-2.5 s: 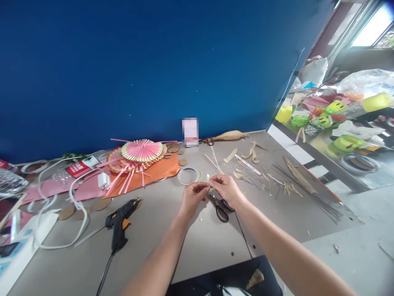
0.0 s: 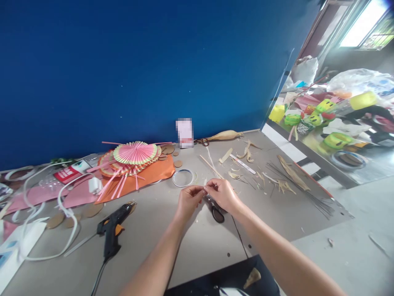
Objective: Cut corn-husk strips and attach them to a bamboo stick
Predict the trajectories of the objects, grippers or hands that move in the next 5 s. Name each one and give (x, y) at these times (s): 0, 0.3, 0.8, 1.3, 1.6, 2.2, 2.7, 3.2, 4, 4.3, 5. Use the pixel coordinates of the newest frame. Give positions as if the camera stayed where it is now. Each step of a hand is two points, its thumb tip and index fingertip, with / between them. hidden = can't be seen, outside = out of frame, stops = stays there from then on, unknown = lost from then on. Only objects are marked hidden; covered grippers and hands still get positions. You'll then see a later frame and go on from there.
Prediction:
black-handled scissors: (214, 208) (214, 208) (214, 208) (214, 208) (215, 203) (220, 201) (213, 204) (214, 204) (215, 204) stops
thin corn-husk strip: (204, 187) (205, 187) (196, 185) (203, 187) (199, 184) (197, 183) (197, 185) (198, 185) (199, 186) (200, 189) (197, 186)
left hand: (207, 190)/(207, 191) (207, 191)/(208, 193) (199, 189)/(198, 187) (206, 190)/(204, 187) (202, 187)/(202, 187) (197, 183)/(198, 185) (199, 186)/(198, 188) (200, 187)/(199, 189) (201, 187)/(200, 190) (197, 184)/(197, 186) (193, 183)/(193, 184)
right hand: (206, 187)/(207, 192) (207, 186)/(206, 189) (213, 179)/(214, 183) (205, 185)/(204, 189) (217, 206)/(219, 204) (221, 207)/(223, 207) (215, 211)/(220, 211) (215, 212)/(220, 212) (218, 210)/(221, 212) (219, 209)/(224, 212) (220, 214)/(224, 213)

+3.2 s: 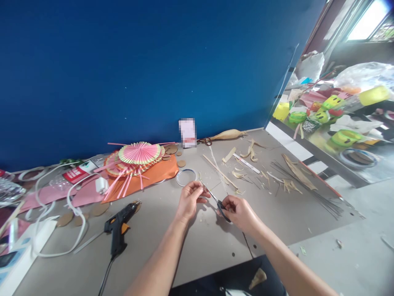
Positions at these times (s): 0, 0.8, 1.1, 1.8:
left hand: (204, 187)/(202, 189) (205, 187)/(204, 189) (200, 183)/(201, 186) (197, 183)/(197, 183)

